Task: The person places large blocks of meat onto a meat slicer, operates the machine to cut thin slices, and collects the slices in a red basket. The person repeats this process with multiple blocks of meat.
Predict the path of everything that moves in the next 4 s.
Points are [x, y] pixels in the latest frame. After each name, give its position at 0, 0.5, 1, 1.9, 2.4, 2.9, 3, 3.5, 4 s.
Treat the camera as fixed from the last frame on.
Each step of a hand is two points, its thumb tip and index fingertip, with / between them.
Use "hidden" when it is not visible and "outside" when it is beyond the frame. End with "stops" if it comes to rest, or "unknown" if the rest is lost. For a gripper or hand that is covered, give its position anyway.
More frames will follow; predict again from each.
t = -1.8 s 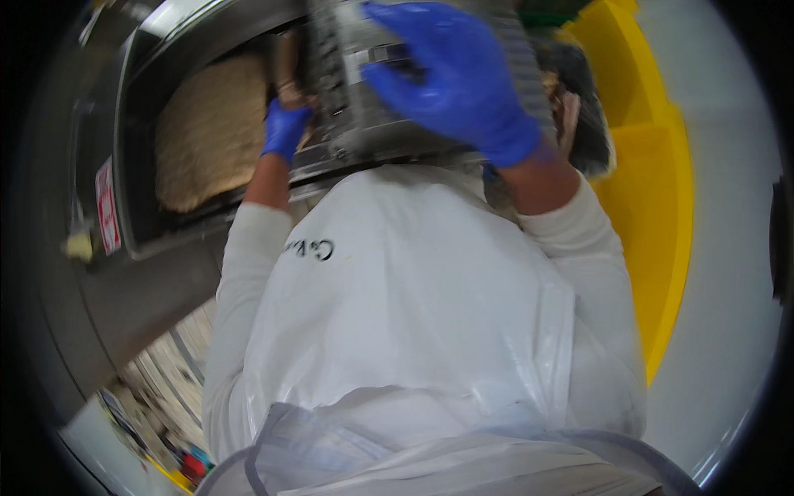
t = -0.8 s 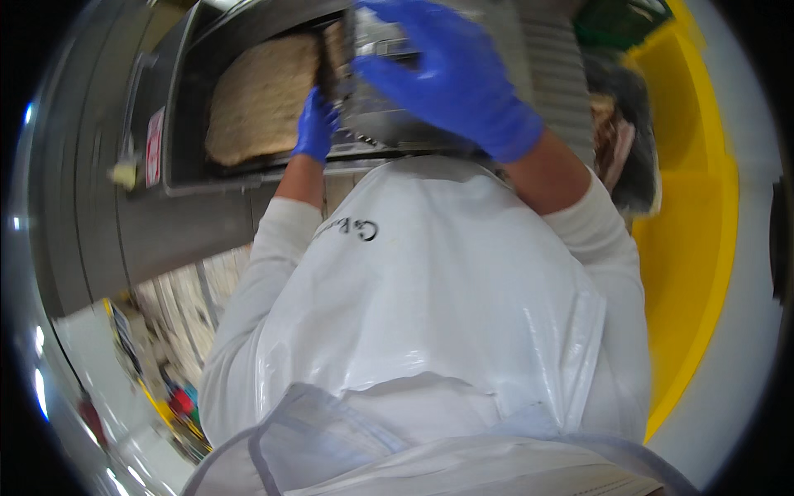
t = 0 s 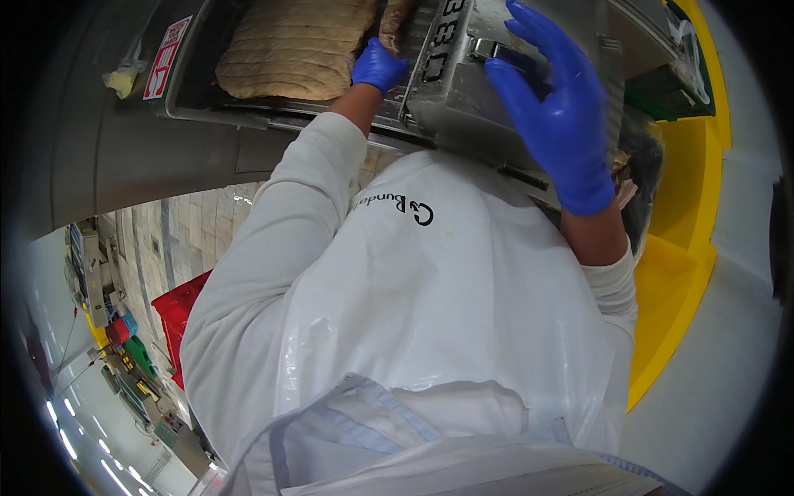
large tan meat slab: [298, 45] [298, 45] [298, 45] [289, 41] [285, 58] [315, 41] [306, 34] [277, 31] [277, 31]
long pinkish meat end strip: [395, 19] [583, 21] [624, 178] hidden hidden hidden hidden hidden hidden
left hand: [406, 58]/[380, 50] [345, 6]/outside outside [233, 21]/[215, 31] [228, 23]/[212, 31] [264, 10]/[256, 13] [263, 18]/[250, 9] [170, 38]/[151, 27] [170, 38]/[148, 34]
right hand: [501, 70]/[525, 12] [459, 49]/outside [680, 183]/[667, 143] [466, 38]/[510, 9] [439, 43]/[489, 14] [426, 42]/outside [438, 39]/outside outside unknown

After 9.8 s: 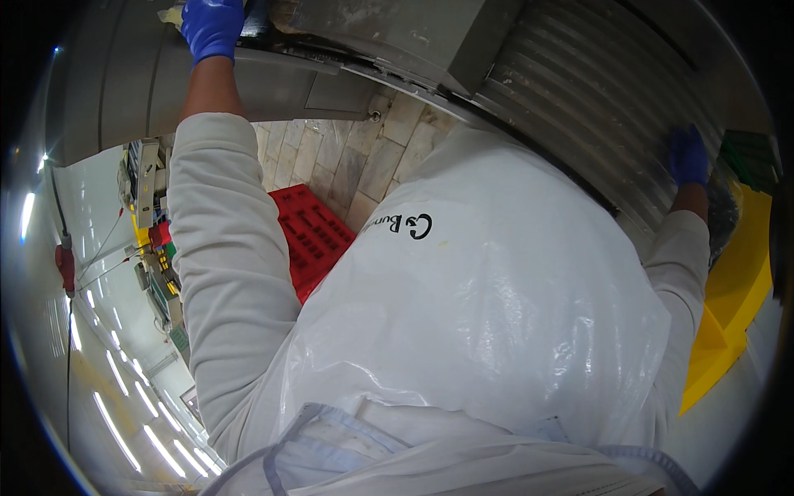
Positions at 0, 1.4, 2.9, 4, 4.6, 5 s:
right hand: [680, 145]/[683, 127] [685, 139]/[689, 125] [691, 143]/[689, 130] [691, 133]/[686, 124] stops

